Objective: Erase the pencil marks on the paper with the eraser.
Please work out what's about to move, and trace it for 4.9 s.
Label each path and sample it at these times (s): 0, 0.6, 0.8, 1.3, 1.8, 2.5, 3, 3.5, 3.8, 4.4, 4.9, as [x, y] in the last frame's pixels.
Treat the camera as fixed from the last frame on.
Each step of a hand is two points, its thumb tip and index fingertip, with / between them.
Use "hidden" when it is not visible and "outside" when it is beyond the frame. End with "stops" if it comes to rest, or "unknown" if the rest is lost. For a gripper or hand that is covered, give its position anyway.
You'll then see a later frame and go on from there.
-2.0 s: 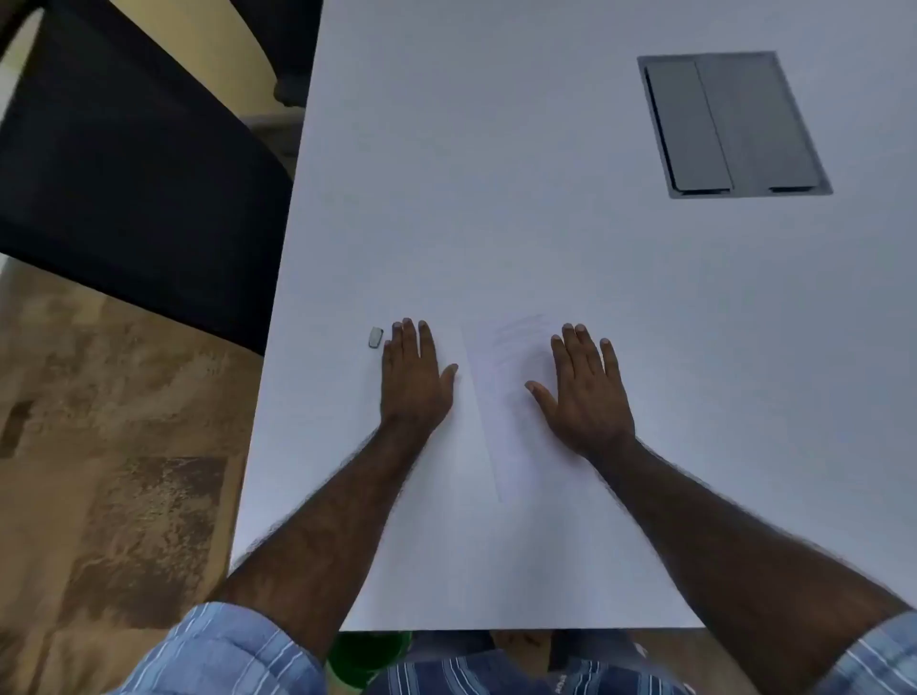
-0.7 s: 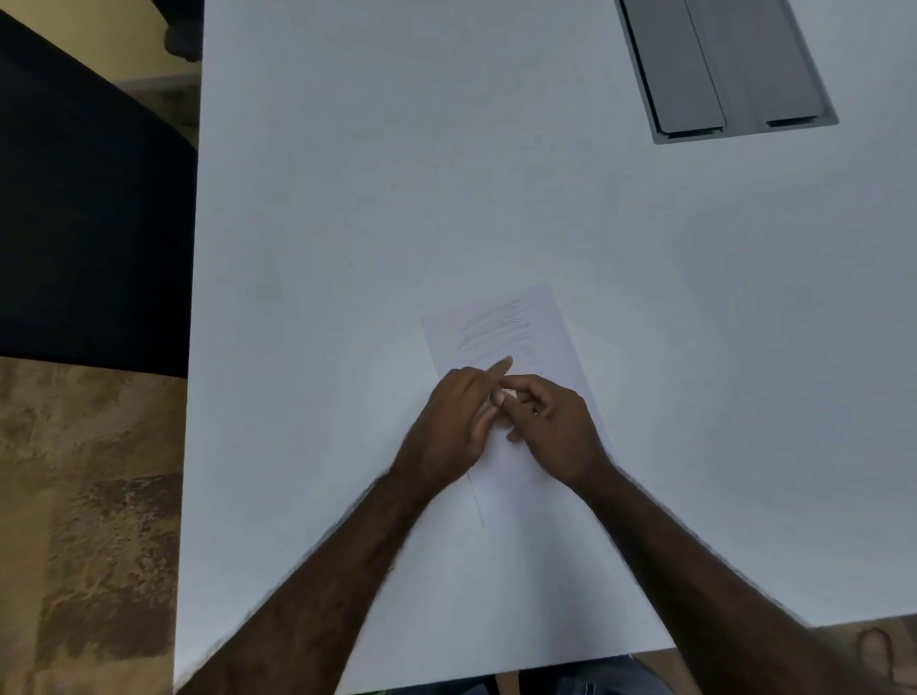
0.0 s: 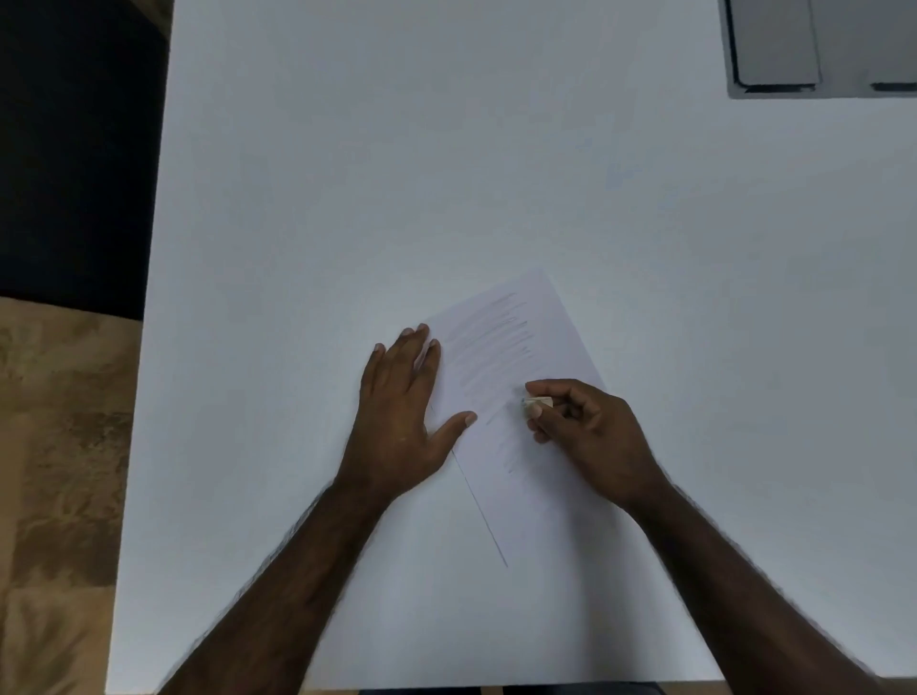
small white eraser: [537, 404] [452, 381] [426, 393] [440, 366] [423, 392] [416, 393] [438, 358] [445, 340] [437, 365] [432, 370] [427, 372]
sheet of paper with pencil marks: [521, 406] [471, 411] stops
left hand: [466, 408]/[428, 342] [464, 438]/[396, 378] [464, 439]/[392, 378] [469, 434]/[391, 373] [466, 433]/[390, 374] [460, 434]/[387, 377] [467, 438]/[387, 376] [472, 439]/[387, 373] [466, 434]/[388, 376] [512, 462]/[411, 369] [493, 450]/[403, 372]
right hand: [536, 407]/[531, 392] [460, 385]/[456, 376] [435, 393]/[434, 385] [450, 366]/[450, 361] [431, 393]/[431, 389] [424, 391]/[425, 391] [444, 357]/[443, 354] [454, 337]/[454, 335] [450, 366]/[449, 361] [444, 369]/[443, 362] [434, 370]/[434, 364]

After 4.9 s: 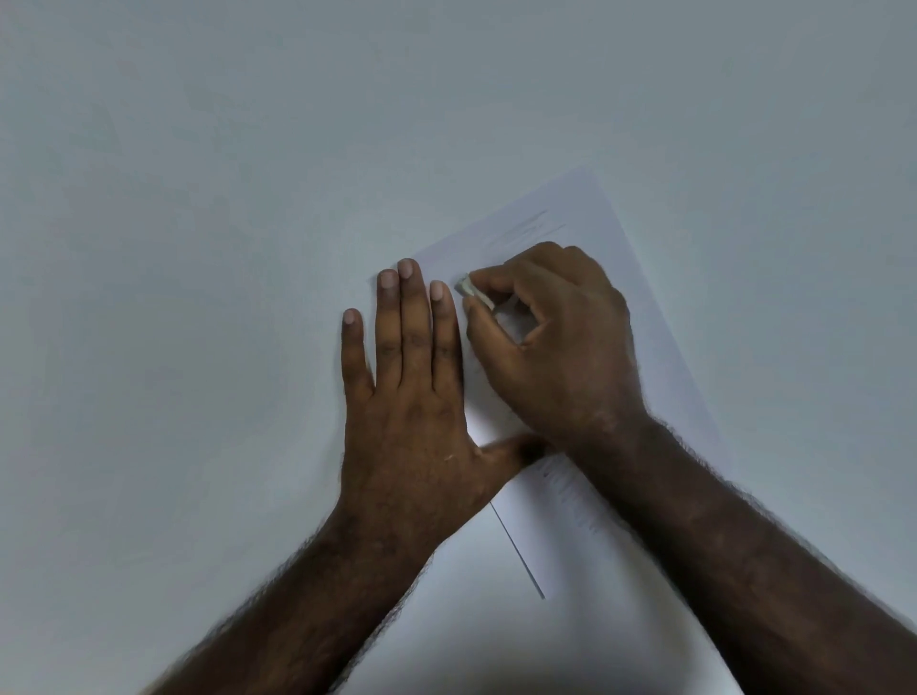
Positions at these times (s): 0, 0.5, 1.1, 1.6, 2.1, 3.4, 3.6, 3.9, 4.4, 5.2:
small white eraser: [473, 291] [502, 270] [523, 266] [464, 333] [524, 260] [467, 285] [523, 228] [495, 253] [531, 272] [482, 308]
left hand: [556, 421]/[430, 286] [541, 465]/[421, 291] [545, 468]/[419, 286] [543, 466]/[416, 291] [542, 466]/[416, 287] [545, 463]/[421, 287] [544, 465]/[419, 288] [543, 465]/[419, 287] [529, 420]/[438, 285] [529, 416]/[426, 272]
right hand: [480, 291]/[479, 281] [510, 269]/[510, 269] [531, 268]/[529, 266] [470, 332]/[469, 327] [527, 258]/[524, 257] [473, 283]/[472, 284] [526, 225]/[525, 224] [495, 249]/[493, 249] [546, 274]/[547, 270] [484, 310]/[478, 305]

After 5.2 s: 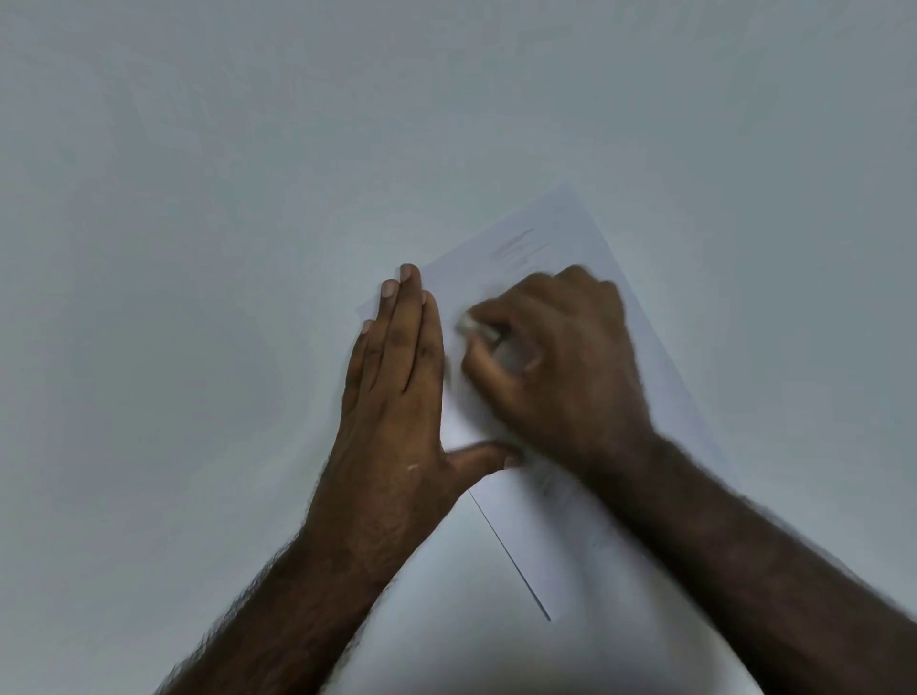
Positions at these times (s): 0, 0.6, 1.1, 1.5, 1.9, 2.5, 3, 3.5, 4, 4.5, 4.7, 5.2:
small white eraser: [477, 328] [516, 280] [455, 331] [455, 317] [464, 298] [528, 253] [507, 318] [466, 369] [557, 260] [524, 314] [532, 289] [503, 325]
left hand: [528, 435]/[420, 295] [527, 443]/[425, 293] [528, 437]/[417, 298] [531, 440]/[405, 292] [531, 441]/[405, 293] [531, 446]/[403, 291] [532, 443]/[405, 291] [527, 437]/[404, 294] [540, 435]/[421, 284] [550, 392]/[465, 272] [550, 395]/[464, 270] [546, 387]/[461, 273]
right hand: [479, 330]/[473, 325] [519, 282]/[517, 278] [455, 324]/[454, 325] [456, 316]/[453, 312] [466, 296]/[462, 294] [532, 254]/[529, 257] [514, 324]/[507, 319] [472, 368]/[468, 366] [569, 255]/[567, 250] [526, 317]/[520, 312] [531, 291]/[530, 290] [501, 322]/[503, 323]

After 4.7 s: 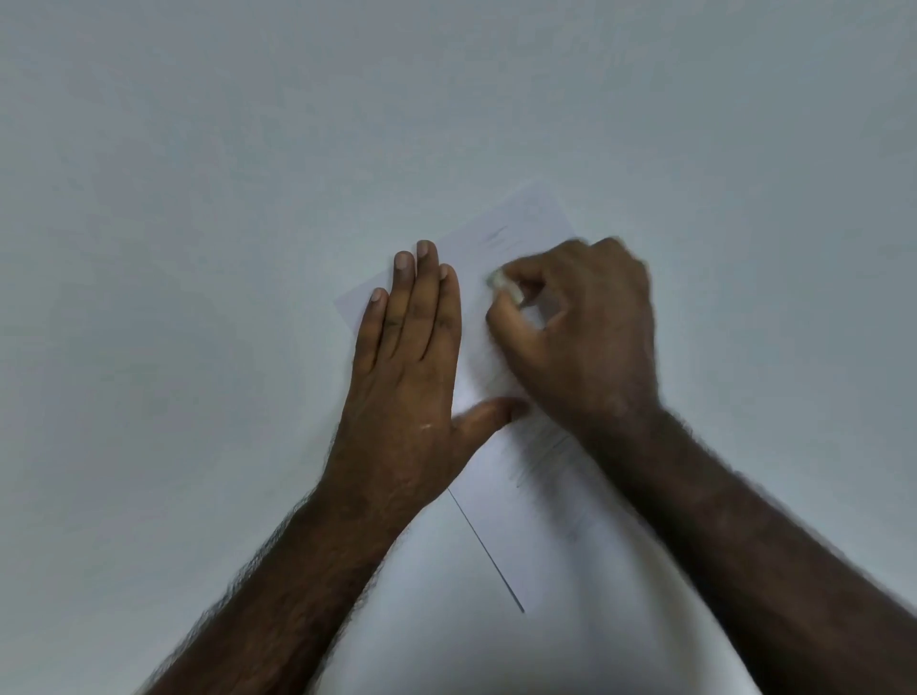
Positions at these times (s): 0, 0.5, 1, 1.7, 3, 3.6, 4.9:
small white eraser: [506, 285] [479, 321] [513, 263] [486, 295] [483, 282] [526, 226] [536, 284]
left hand: [525, 387]/[440, 268] [521, 380]/[437, 271] [528, 393]/[437, 268] [525, 388]/[438, 267] [528, 388]/[433, 266] [526, 392]/[431, 268] [480, 419]/[382, 293]
right hand: [504, 287]/[504, 286] [476, 317]/[479, 318] [517, 259]/[517, 259] [482, 290]/[484, 288] [486, 279]/[483, 277] [526, 215]/[525, 221] [545, 282]/[543, 285]

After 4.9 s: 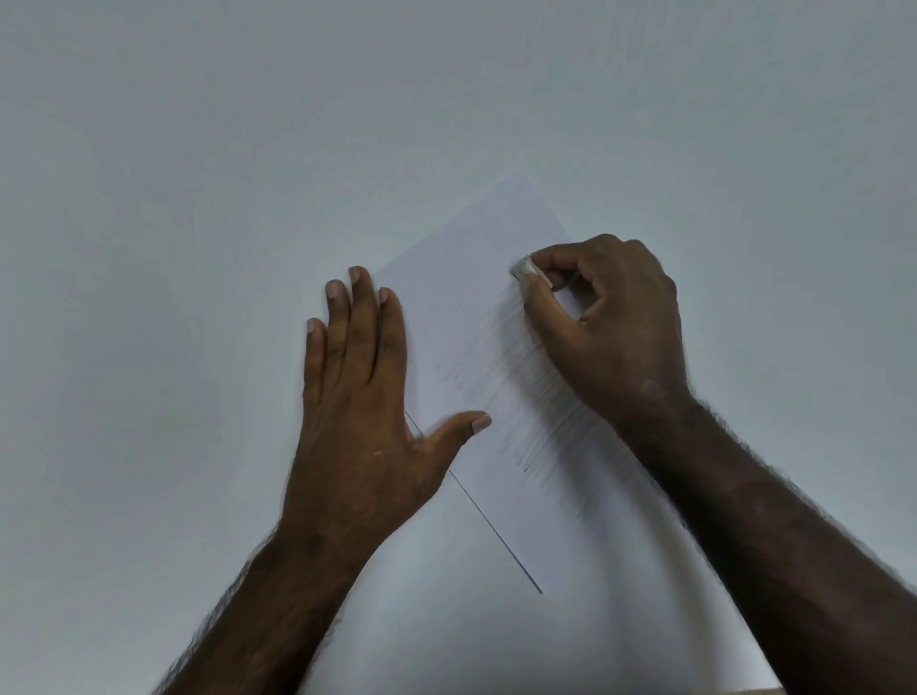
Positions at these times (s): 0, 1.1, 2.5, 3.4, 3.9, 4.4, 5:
small white eraser: [527, 271] [454, 271] [427, 360] [462, 306] [492, 244] [477, 246] [425, 358]
sheet of paper with pencil marks: [524, 373] [492, 340] stops
left hand: [482, 407]/[377, 292] [482, 415]/[364, 296] [470, 396]/[376, 285] [480, 405]/[368, 277] [487, 415]/[370, 275] [485, 414]/[370, 278] [443, 374]/[366, 278]
right hand: [536, 268]/[534, 271] [454, 274]/[453, 275] [437, 360]/[428, 349] [461, 309]/[461, 310] [500, 244]/[501, 248] [487, 247]/[484, 244] [423, 361]/[425, 353]

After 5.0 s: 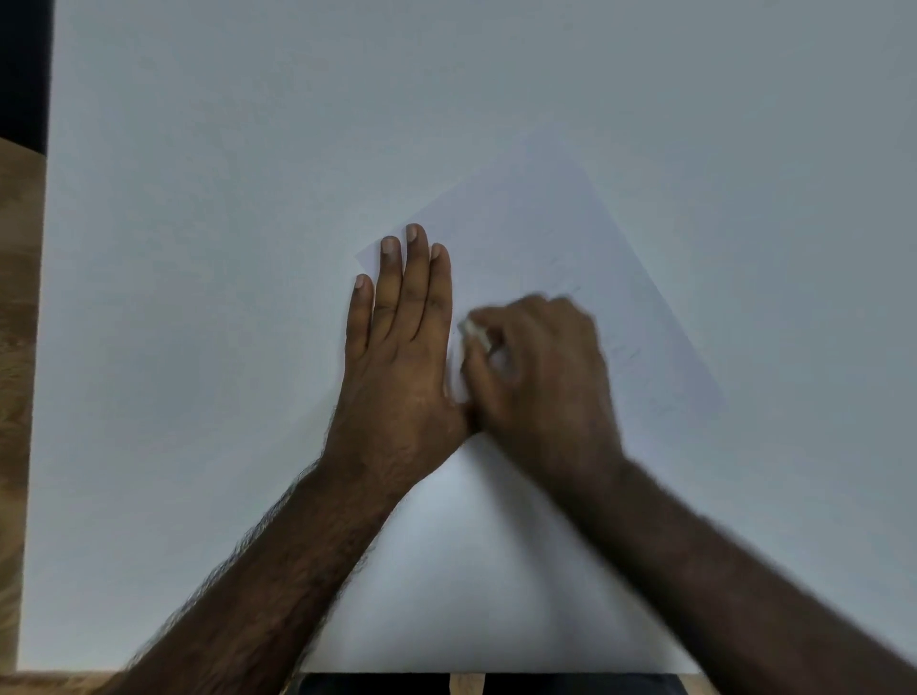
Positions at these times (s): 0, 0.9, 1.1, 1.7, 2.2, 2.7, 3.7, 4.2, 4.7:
small white eraser: [474, 334] [460, 345] [500, 248] [492, 248] [505, 236] [520, 312] [493, 326] [552, 286] [435, 315]
sheet of paper with pencil marks: [545, 322] [545, 322] [545, 322] [545, 322] [545, 322] [516, 330] [512, 332] [508, 356] [510, 364]
left hand: [489, 351]/[426, 249] [470, 343]/[415, 247] [528, 391]/[422, 252] [529, 385]/[421, 249] [528, 392]/[416, 246] [518, 409]/[445, 255] [523, 404]/[422, 245] [512, 423]/[423, 261] [471, 367]/[392, 249]
right hand: [472, 337]/[474, 329] [456, 344]/[455, 346] [499, 246]/[496, 245] [498, 252]/[493, 246] [513, 236]/[513, 227] [530, 320]/[537, 303] [502, 327]/[501, 317] [567, 287]/[566, 281] [454, 318]/[446, 306]

